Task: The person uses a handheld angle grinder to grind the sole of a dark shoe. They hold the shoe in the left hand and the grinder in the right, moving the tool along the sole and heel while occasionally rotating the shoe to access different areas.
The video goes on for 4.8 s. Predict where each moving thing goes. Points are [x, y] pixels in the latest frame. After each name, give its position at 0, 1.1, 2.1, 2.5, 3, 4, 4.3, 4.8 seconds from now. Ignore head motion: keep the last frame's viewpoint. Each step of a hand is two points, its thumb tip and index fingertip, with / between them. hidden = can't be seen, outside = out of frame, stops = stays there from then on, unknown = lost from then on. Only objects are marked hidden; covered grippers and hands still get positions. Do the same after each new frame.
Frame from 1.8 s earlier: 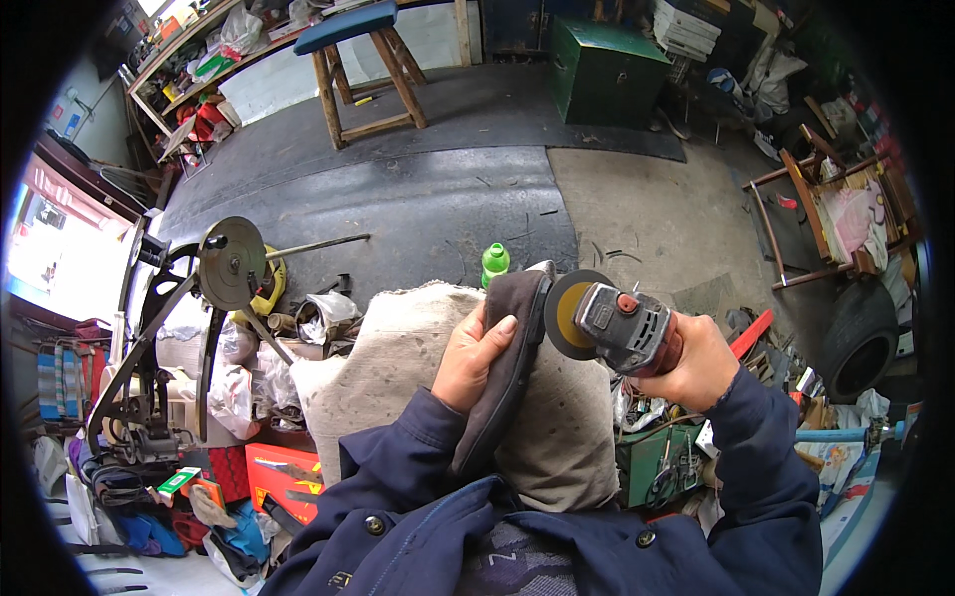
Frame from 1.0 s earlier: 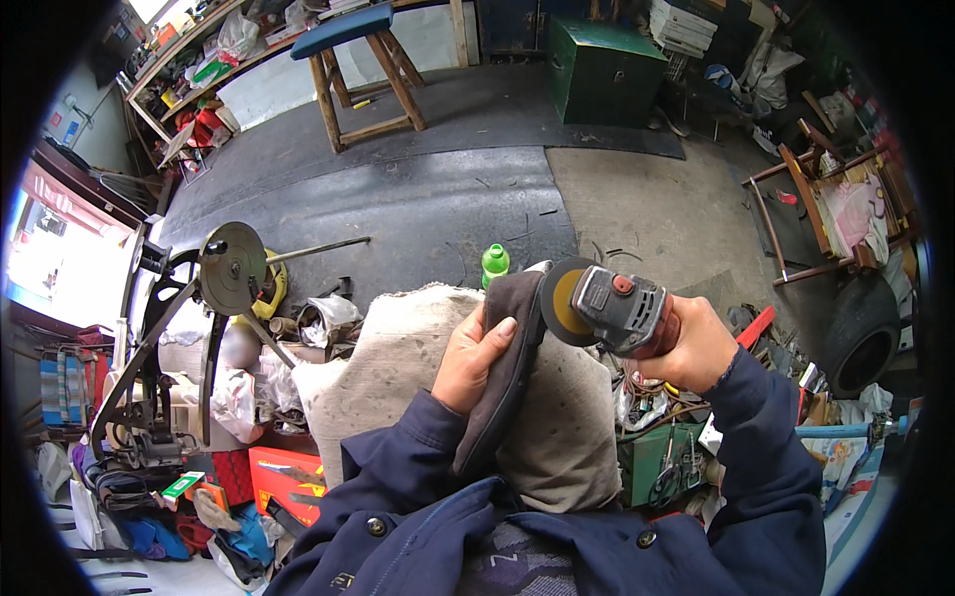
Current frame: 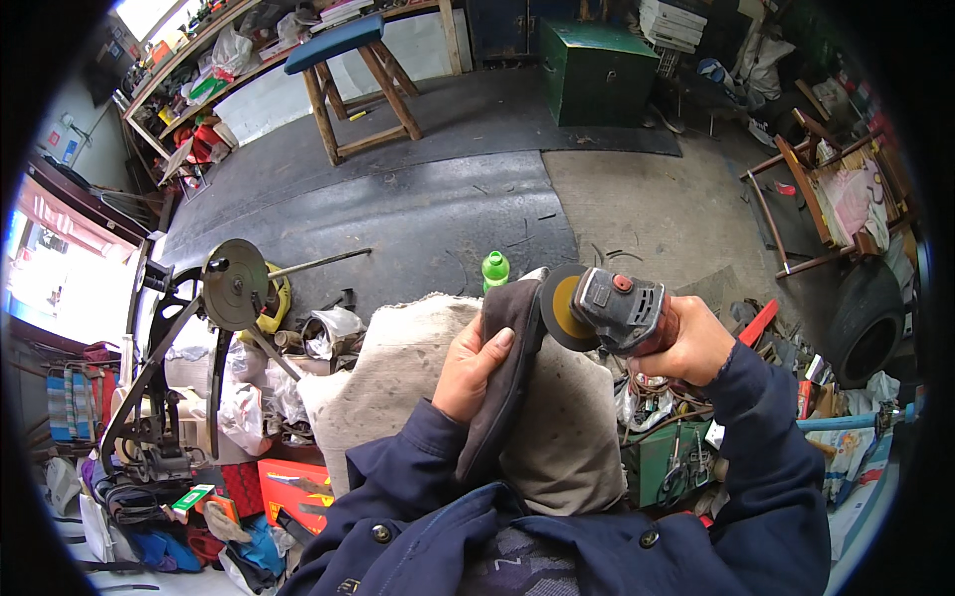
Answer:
dark suede shoe: [503, 375] [498, 397] [496, 396] [501, 397] [497, 399] [499, 402] [487, 395] [396, 379]
angle grinder with yellow disc: [613, 311] [626, 339] [594, 398] [609, 364] [596, 394] [607, 367] [632, 360] [625, 377]
left hand: [507, 332]/[516, 304] [493, 389]/[502, 349] [504, 341]/[525, 336] [507, 343]/[528, 337] [507, 344]/[528, 338] [506, 348]/[527, 339] [470, 349]/[492, 326] [371, 398]/[372, 345]
right hand: [632, 366]/[626, 336] [637, 401]/[627, 356] [618, 445]/[619, 392] [624, 418]/[618, 385] [623, 446]/[620, 397] [628, 424]/[613, 382] [637, 420]/[626, 374] [620, 438]/[609, 396]

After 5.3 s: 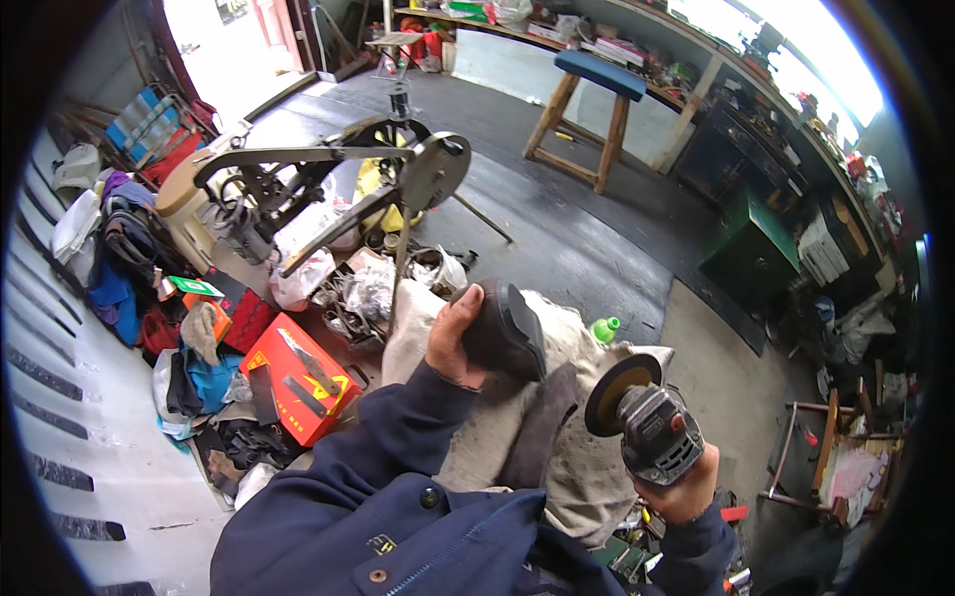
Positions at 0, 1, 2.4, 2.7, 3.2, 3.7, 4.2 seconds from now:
dark suede shoe: [504, 332] [581, 386] [549, 355] stops
angle grinder with yellow disc: [652, 426] [680, 467] [622, 403] [628, 392] [624, 403] [629, 391] [625, 417]
left hand: [459, 293]/[489, 286] [585, 367]/[605, 369] [543, 316]/[569, 329] [543, 319]/[571, 333] [541, 316]/[568, 329] [548, 327]/[573, 339] [546, 329]/[570, 342]
right hand: [630, 473]/[648, 429] [649, 510]/[663, 476] [628, 432]/[646, 399] [634, 431]/[650, 388] [627, 437]/[645, 395] [635, 438]/[650, 399] [636, 462]/[649, 416]

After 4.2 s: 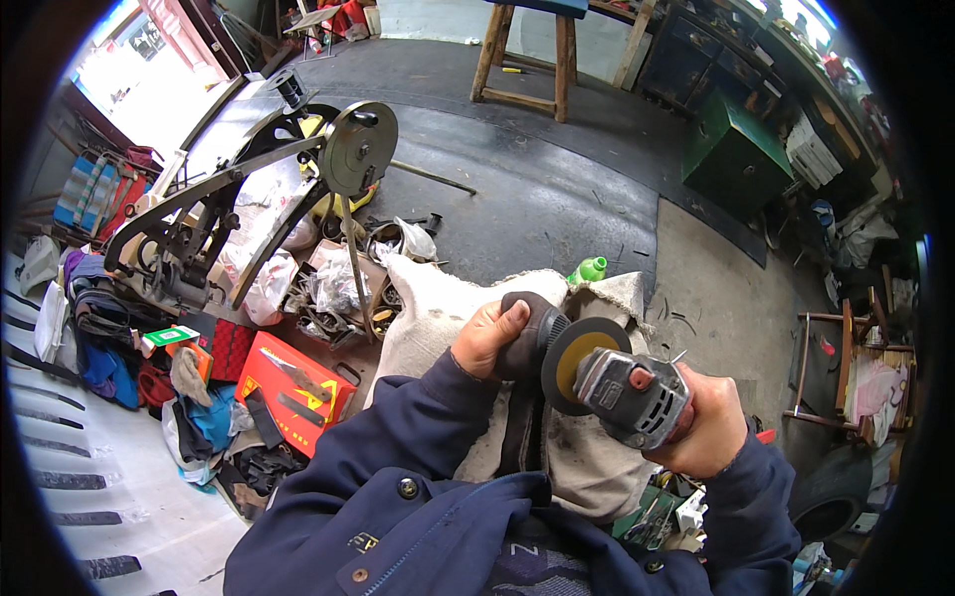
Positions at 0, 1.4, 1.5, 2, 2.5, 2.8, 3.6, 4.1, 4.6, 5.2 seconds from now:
dark suede shoe: [528, 337] [532, 344] [534, 344] [584, 327] [612, 301] [622, 325] stops
angle grinder with yellow disc: [622, 390] [636, 369] [643, 364] [691, 402] [693, 412] [685, 424] [667, 402] [678, 388] [673, 403] [692, 377]
left hand: [513, 303]/[546, 310] [525, 323]/[557, 323] [526, 326]/[557, 322] [574, 310]/[594, 310] [608, 303]/[620, 297] [632, 304]/[640, 309] [630, 287]/[643, 299] [638, 295]/[646, 304] [633, 292]/[643, 299] [637, 301]/[644, 310]
right hand: [641, 441]/[650, 387] [648, 432]/[653, 389] [651, 427]/[655, 389] [674, 454]/[682, 414] [673, 465]/[692, 412] [676, 470]/[696, 422] [673, 438]/[697, 391] [679, 438]/[699, 393] [674, 450]/[695, 408] [684, 431]/[693, 396]

